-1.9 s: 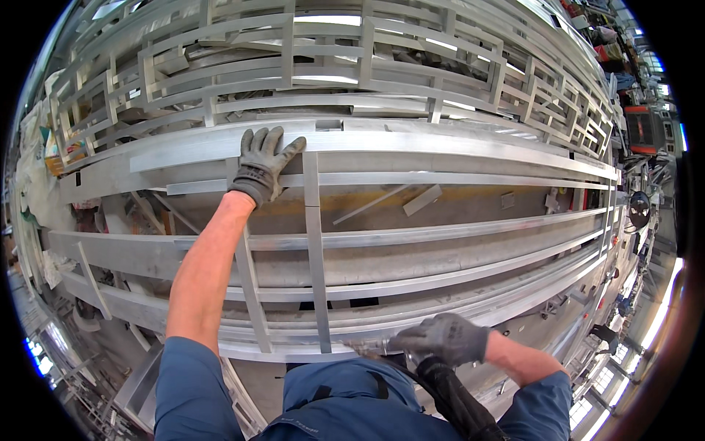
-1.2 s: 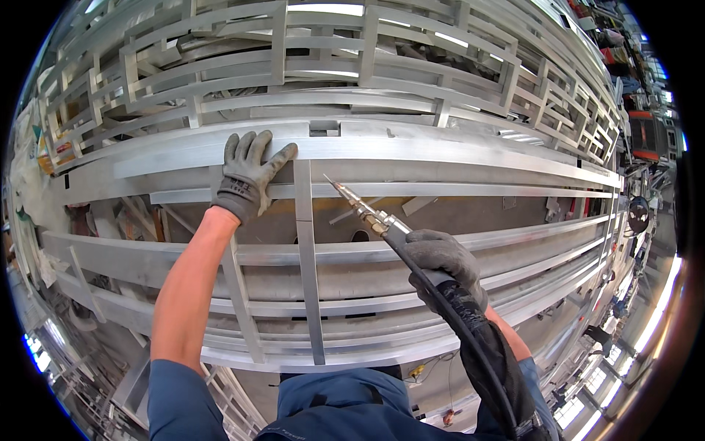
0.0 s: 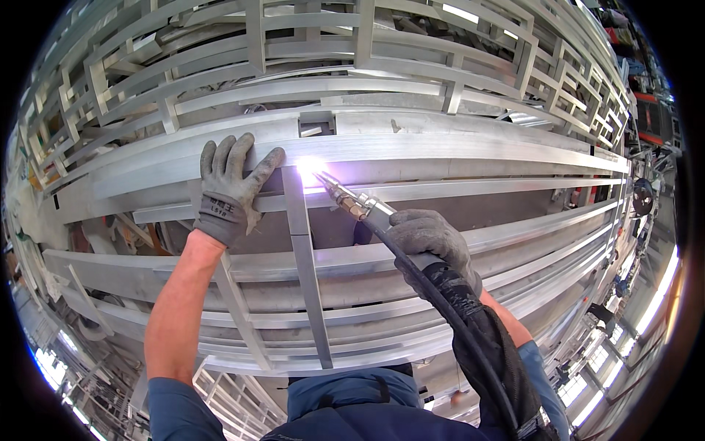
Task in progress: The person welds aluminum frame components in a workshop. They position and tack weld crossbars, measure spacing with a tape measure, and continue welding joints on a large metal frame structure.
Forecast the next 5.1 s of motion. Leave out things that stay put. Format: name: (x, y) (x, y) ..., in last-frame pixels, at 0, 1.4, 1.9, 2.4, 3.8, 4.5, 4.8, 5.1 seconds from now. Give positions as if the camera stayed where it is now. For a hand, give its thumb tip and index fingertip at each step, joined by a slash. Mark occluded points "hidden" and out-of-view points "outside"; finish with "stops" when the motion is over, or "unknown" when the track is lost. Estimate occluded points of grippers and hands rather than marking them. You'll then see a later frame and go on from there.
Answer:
silver laser welding gun with black hose: (388, 220) (386, 276) (291, 360) (287, 335) stops
short aluminum crossbar: (229, 289) (229, 289) (229, 289) (229, 289) (247, 271) stops
left hand: (253, 203)/(278, 152) (227, 209)/(192, 168) (198, 211)/(188, 160) (215, 331)/(210, 326) (285, 357)/(272, 359) (287, 356)/(274, 360) stops
right hand: (396, 264)/(400, 244) (385, 316)/(384, 312) (317, 405)/(280, 372) (242, 247)/(226, 226) (248, 201)/(208, 178) (244, 203)/(209, 179) (240, 195)/(211, 181) (242, 195)/(213, 180)

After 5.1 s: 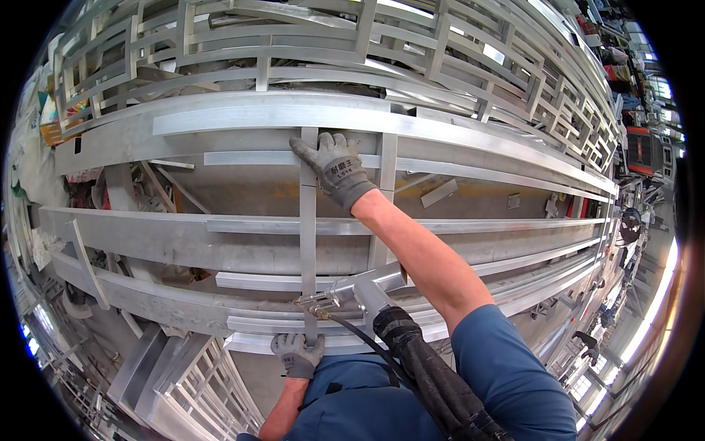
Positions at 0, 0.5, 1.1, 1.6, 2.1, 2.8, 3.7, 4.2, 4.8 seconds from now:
left hand: (321, 337)/(307, 343) (269, 299)/(252, 284) (269, 160)/(289, 102) (268, 161)/(292, 104) (266, 163)/(291, 105) (275, 141)/(298, 103) (270, 151)/(293, 103) (274, 160)/(292, 103) (272, 160)/(292, 102)
right hand: (319, 161)/(295, 142) (317, 157)/(294, 140) (320, 164)/(293, 141) (326, 168)/(300, 141) (324, 194)/(321, 178) (307, 159)/(333, 154) (308, 162)/(296, 179) (309, 162)/(299, 183) (305, 166)/(299, 179)

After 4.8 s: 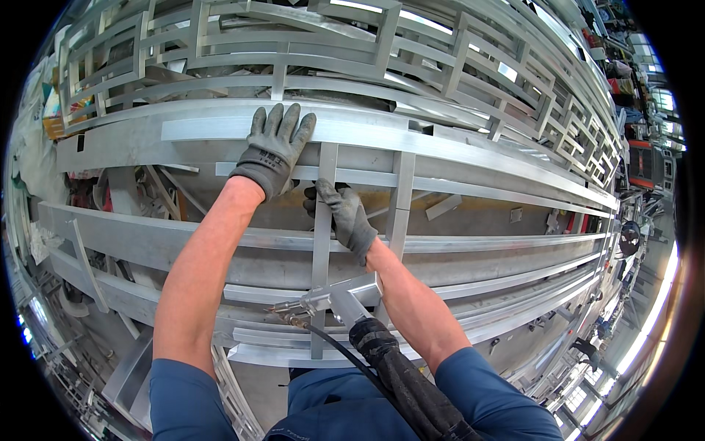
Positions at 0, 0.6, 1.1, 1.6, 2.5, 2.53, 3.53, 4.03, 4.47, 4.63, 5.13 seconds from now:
silver laser welding gun with black hose: (338, 297) (338, 297) (338, 297) (338, 297) (338, 297) (338, 297) (338, 297) (381, 333) (450, 239) (435, 217) (414, 191)
left hand: (284, 172)/(309, 114) (285, 168)/(310, 115) (284, 165)/(311, 115) (286, 174)/(328, 137) (289, 174)/(328, 141) (289, 173)/(328, 141) (290, 168)/(316, 115) stops
right hand: (320, 181)/(311, 193) (320, 180)/(311, 191) (318, 180)/(312, 194) (325, 187)/(319, 195) (323, 182)/(312, 197) (323, 182)/(312, 198) (420, 268)/(405, 243) (389, 352)/(361, 332) (438, 269)/(449, 248) (427, 253)/(436, 240) (414, 230)/(423, 222)

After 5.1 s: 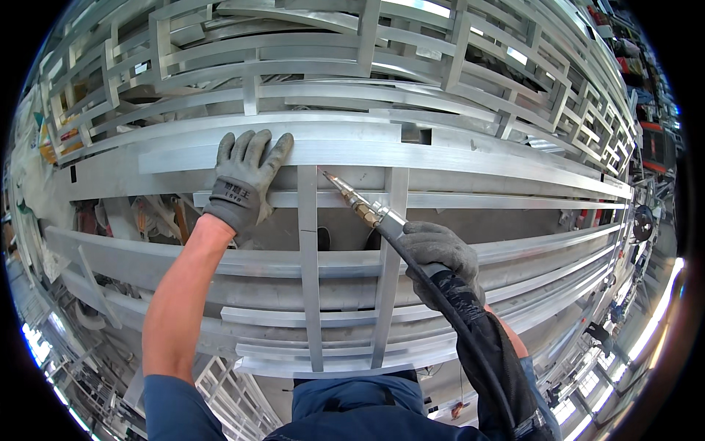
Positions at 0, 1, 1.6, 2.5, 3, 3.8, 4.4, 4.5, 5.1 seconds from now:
silver laser welding gun with black hose: (399, 229) (393, 226) (394, 229) (416, 354) (416, 388) (393, 369) stops
short aluminum crossbar: (310, 272) (310, 272) (310, 272) (310, 272) (310, 272) (310, 272) (310, 272) (310, 272) (317, 286)
left hand: (264, 201)/(290, 135) (259, 205)/(285, 136) (262, 202)/(286, 135) (276, 197)/(273, 145) (299, 366)/(291, 362) (321, 348)/(304, 319) (290, 351)/(302, 340) stops
right hand: (404, 265)/(413, 257) (397, 260)/(405, 255) (400, 266)/(407, 260) (426, 387)/(426, 382) (432, 421)/(422, 414) (347, 395)/(344, 370) (331, 355)/(338, 345) (326, 346)/(337, 337) (319, 332)/(321, 320)

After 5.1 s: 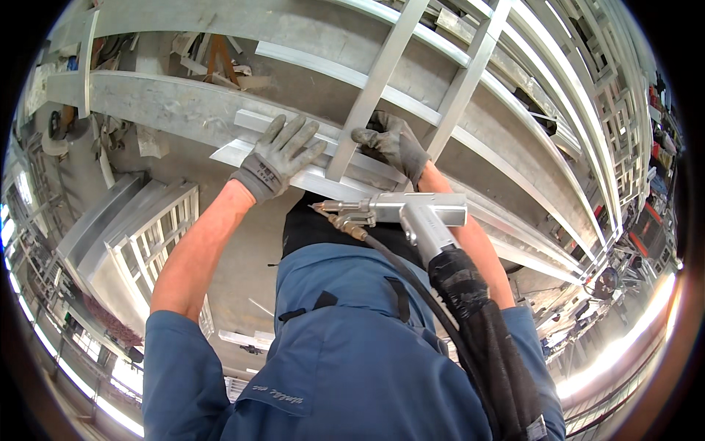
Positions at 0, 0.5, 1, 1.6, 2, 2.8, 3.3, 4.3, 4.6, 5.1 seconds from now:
silver laser welding gun with black hose: (412, 212) (412, 212) (412, 212) (412, 212) (412, 212) (450, 232) (526, 184) (435, 189) (428, 189) (424, 187)
right hand: (354, 129)/(356, 125) (353, 131)/(356, 125) (353, 133)/(357, 124) (367, 149)/(378, 128) (380, 190)/(382, 167) (452, 270)/(436, 238) (516, 210)/(523, 189) (444, 232)/(432, 208) (436, 230)/(429, 207) (431, 218)/(424, 202)

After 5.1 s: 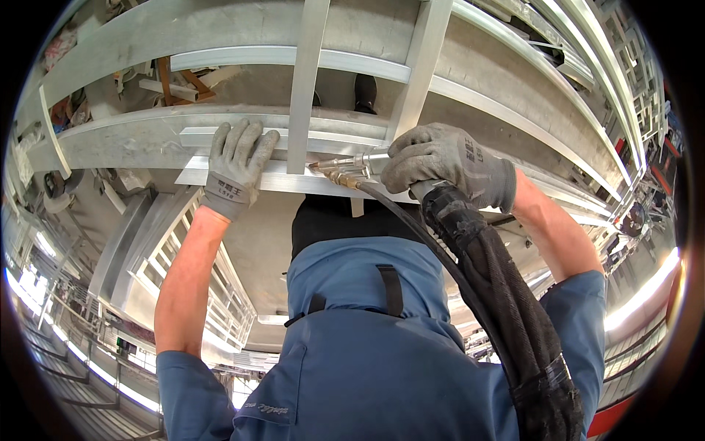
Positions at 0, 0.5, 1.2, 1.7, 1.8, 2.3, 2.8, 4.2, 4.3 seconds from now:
silver laser welding gun with black hose: (399, 168) (398, 167) (396, 166) (401, 172) (405, 173) (438, 211) (428, 294) (533, 302) (538, 299)
left hand: (253, 167)/(274, 132) (253, 167)/(274, 132) (252, 166)/(275, 132) (251, 164)/(274, 131) (251, 165)/(272, 131) (244, 156)/(264, 125) (238, 145)/(248, 110) (572, 245)/(580, 247) (572, 252)/(579, 254)
right hand: (414, 204)/(402, 187) (415, 209)/(400, 189) (418, 208)/(400, 195) (427, 226)/(406, 203) (433, 228)/(411, 204) (463, 273)/(451, 246) (433, 326)/(442, 315) (535, 313)/(538, 308) (539, 309)/(542, 305)

